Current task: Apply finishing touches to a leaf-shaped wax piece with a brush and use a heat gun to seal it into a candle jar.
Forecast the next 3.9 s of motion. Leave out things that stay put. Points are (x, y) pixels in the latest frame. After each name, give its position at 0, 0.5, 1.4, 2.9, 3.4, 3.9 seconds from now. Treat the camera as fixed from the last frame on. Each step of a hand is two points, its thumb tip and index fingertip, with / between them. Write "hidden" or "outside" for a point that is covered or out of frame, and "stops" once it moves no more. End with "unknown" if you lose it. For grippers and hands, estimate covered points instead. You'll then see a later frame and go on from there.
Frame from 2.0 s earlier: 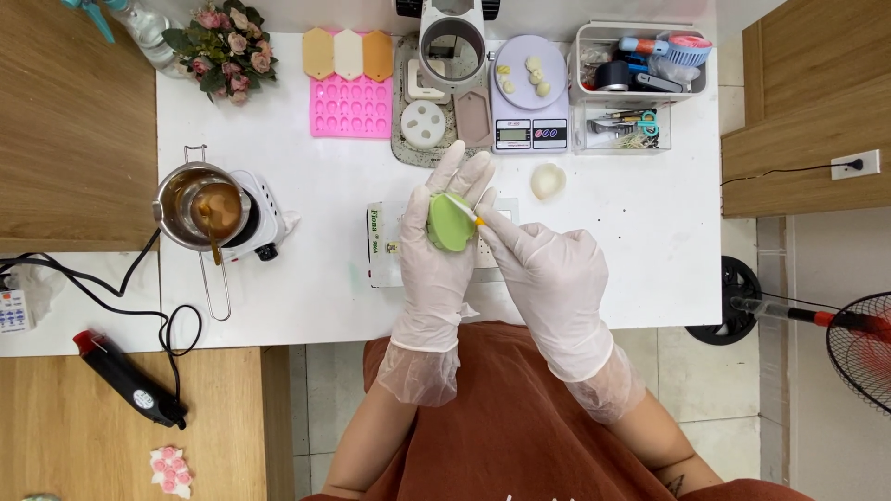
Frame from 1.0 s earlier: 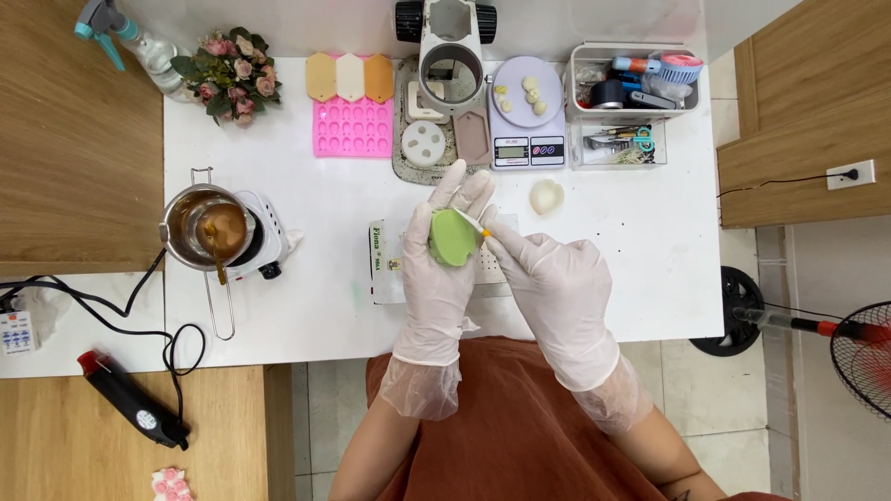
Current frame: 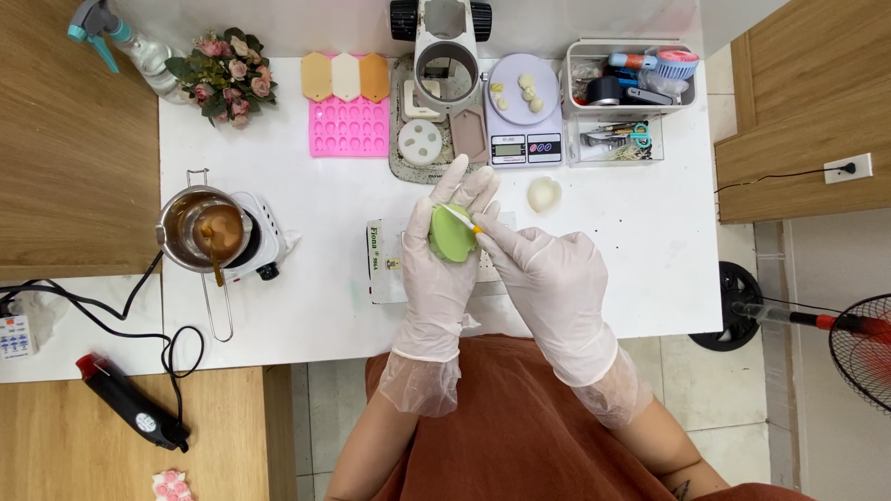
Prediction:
yellow-handled palette knife: (476, 228) (479, 222) (485, 235) (473, 254) stops
left hand: (421, 199)/(462, 162) (423, 199)/(465, 164) (418, 196)/(461, 161) (408, 194)/(455, 161) (410, 196)/(454, 172) (409, 197)/(454, 180)
right hand: (483, 238)/(483, 219) (490, 233)/(487, 208) (492, 242)/(493, 223) (484, 263)/(481, 242) (489, 261)/(486, 240) (482, 264)/(478, 243)

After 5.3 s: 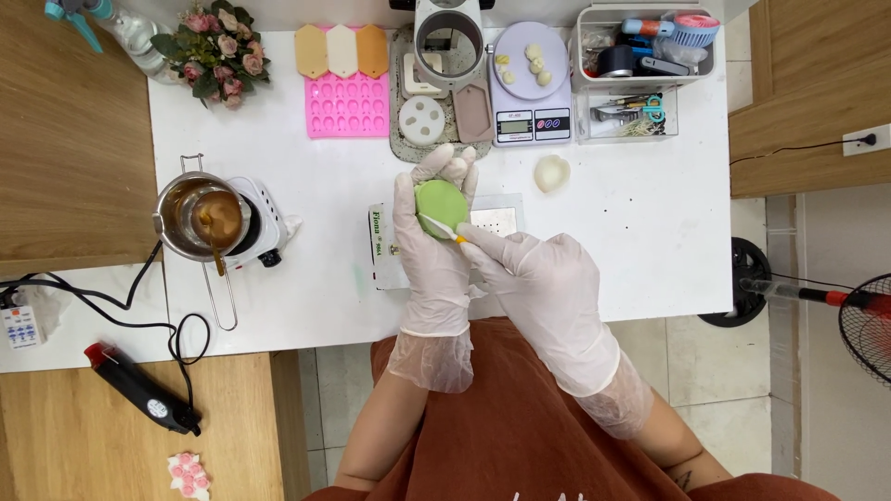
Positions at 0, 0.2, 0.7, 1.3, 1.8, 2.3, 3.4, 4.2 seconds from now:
yellow-handled palette knife: (459, 238) (485, 212) (489, 200) (489, 205) (489, 208) (485, 214) (483, 213) (470, 217)
left hand: (398, 179)/(444, 156) (404, 176)/(451, 153) (409, 172)/(457, 146) (406, 174)/(457, 145) (409, 175)/(459, 147) (407, 173)/(457, 146) (402, 171)/(452, 142) (423, 175)/(445, 141)
right hand: (467, 254)/(465, 230) (493, 222)/(494, 200) (497, 211)/(497, 188) (500, 211)/(498, 187) (499, 215)/(497, 194) (494, 224)/(492, 203) (493, 223)/(491, 198) (481, 232)/(477, 213)

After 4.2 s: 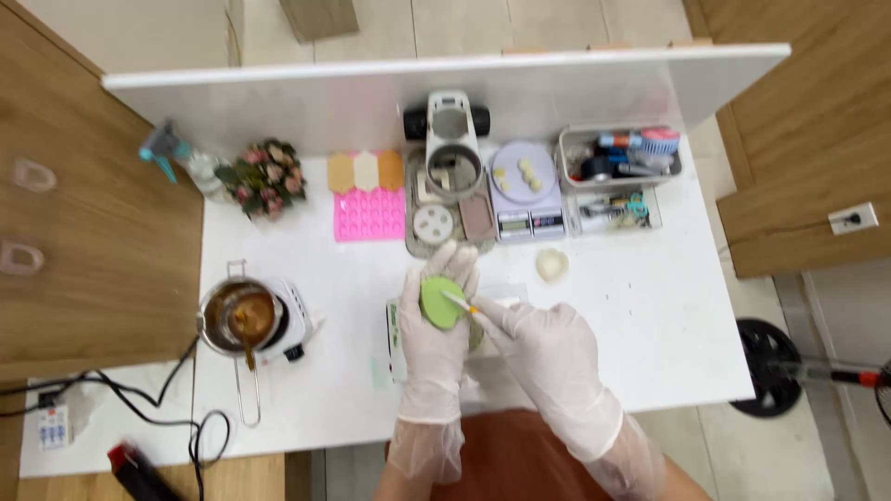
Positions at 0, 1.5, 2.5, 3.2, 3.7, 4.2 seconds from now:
green leaf-shaped wax piece: (441, 302) (376, 337) (411, 325) stops
yellow-handled palette knife: (472, 309) (479, 328) (470, 360) (478, 362) (485, 377) (462, 349)
left hand: (432, 274)/(452, 248) (401, 326)/(406, 329) (437, 317)/(435, 319) (437, 314)/(434, 327) (436, 309)/(436, 310) (435, 313)/(431, 321)
right hand: (481, 322)/(478, 305) (490, 331)/(479, 337) (469, 371)/(476, 360) (476, 371)/(483, 366) (491, 383)/(489, 384) (463, 354)/(454, 360)

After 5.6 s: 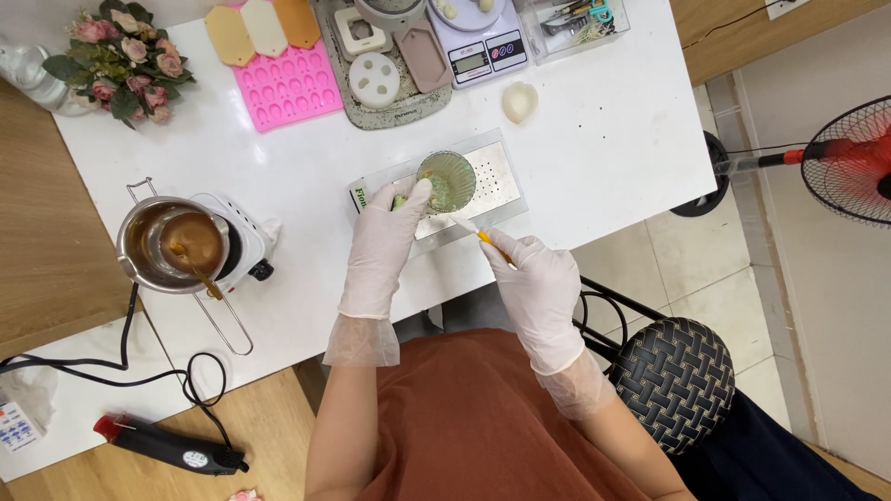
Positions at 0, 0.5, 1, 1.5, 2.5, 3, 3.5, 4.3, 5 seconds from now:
green leaf-shaped wax piece: (398, 202) (398, 203) (406, 208) (407, 207) (412, 214) (449, 153) (466, 153) (522, 221) (536, 175)
yellow-handled palette knife: (483, 235) (495, 218) (478, 219) (493, 233) (516, 105) (501, 118) (560, 118) (589, 236) (589, 124)
left hand: (426, 184)/(422, 183) (427, 185)/(425, 190) (433, 190)/(428, 201) (436, 190)/(432, 207) (365, 187)/(406, 166) (392, 101)/(439, 51) (410, 83)/(482, 50) (471, 173)/(519, 87) (462, 157)/(528, 112)
right hand: (484, 246)/(488, 232) (496, 228)/(502, 216) (483, 229)/(478, 238) (496, 242)/(489, 237) (520, 101)/(515, 136) (509, 112)/(501, 147) (569, 127)/(547, 142) (524, 269)/(565, 194) (565, 153)/(555, 154)

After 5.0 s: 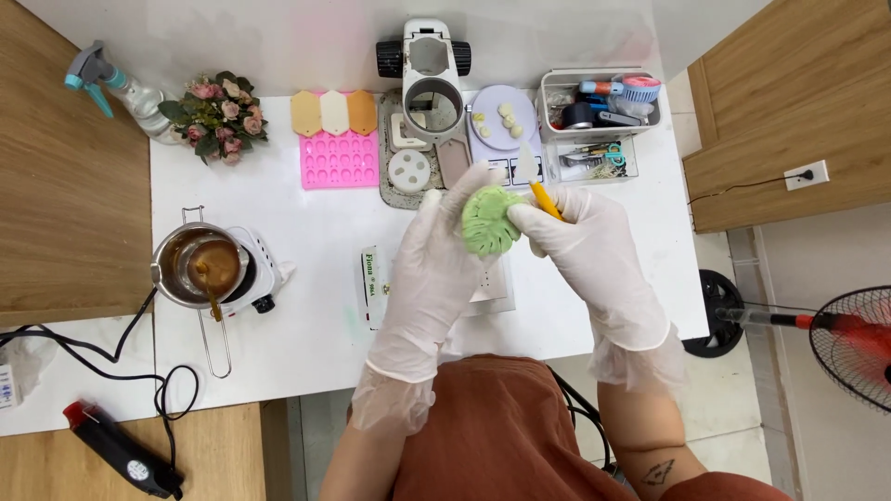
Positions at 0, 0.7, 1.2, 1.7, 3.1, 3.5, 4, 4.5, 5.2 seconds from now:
green leaf-shaped wax piece: (490, 221) (444, 230) (450, 230) (450, 230) (458, 234) stops
yellow-handled palette knife: (537, 189) (498, 222) (483, 220) (476, 229) (480, 223) (480, 224) (478, 228) stops
left hand: (427, 194)/(482, 170) (409, 199)/(435, 160) (415, 200)/(444, 160) (416, 202)/(444, 164) (423, 205)/(455, 171) (423, 204)/(455, 170) (422, 201)/(458, 168) (424, 199)/(458, 168) (431, 202)/(464, 169)
right hand: (516, 209)/(512, 212) (503, 239)/(498, 199) (488, 236)/(479, 195) (480, 245)/(470, 206) (486, 240)/(476, 199) (485, 240)/(475, 199) (484, 243)/(474, 203) (483, 250)/(469, 210) (479, 247)/(469, 211)

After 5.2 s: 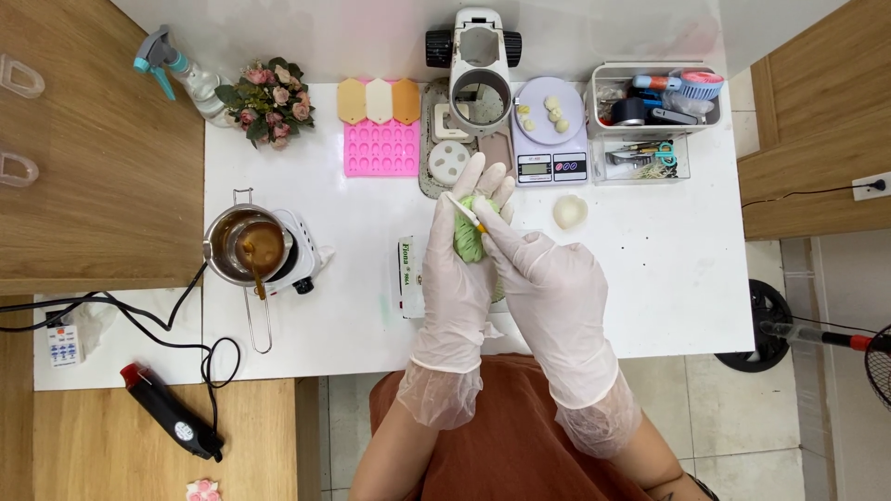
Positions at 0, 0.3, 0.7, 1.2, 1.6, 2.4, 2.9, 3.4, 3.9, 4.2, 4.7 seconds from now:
green leaf-shaped wax piece: (471, 230) (471, 230) (467, 230) (456, 225) (461, 244) (482, 254) stops
yellow-handled palette knife: (480, 227) (490, 223) (481, 228) (517, 216) (528, 291) (515, 322) (526, 323) (514, 317) (517, 326) (527, 327) (513, 326)
left hand: (439, 196)/(477, 161) (440, 196)/(479, 162) (435, 196)/(475, 162) (420, 196)/(454, 167) (438, 217)/(469, 198) (466, 224)/(501, 212) stops
right hand: (488, 245)/(477, 206) (494, 238)/(485, 199) (489, 243)/(478, 206) (525, 232)/(522, 207) (529, 304)/(522, 276) (517, 325)/(513, 309) (530, 329)/(524, 323) (516, 323)/(510, 320) (515, 334)/(517, 324) (528, 335)/(523, 328) (516, 333)/(511, 329)

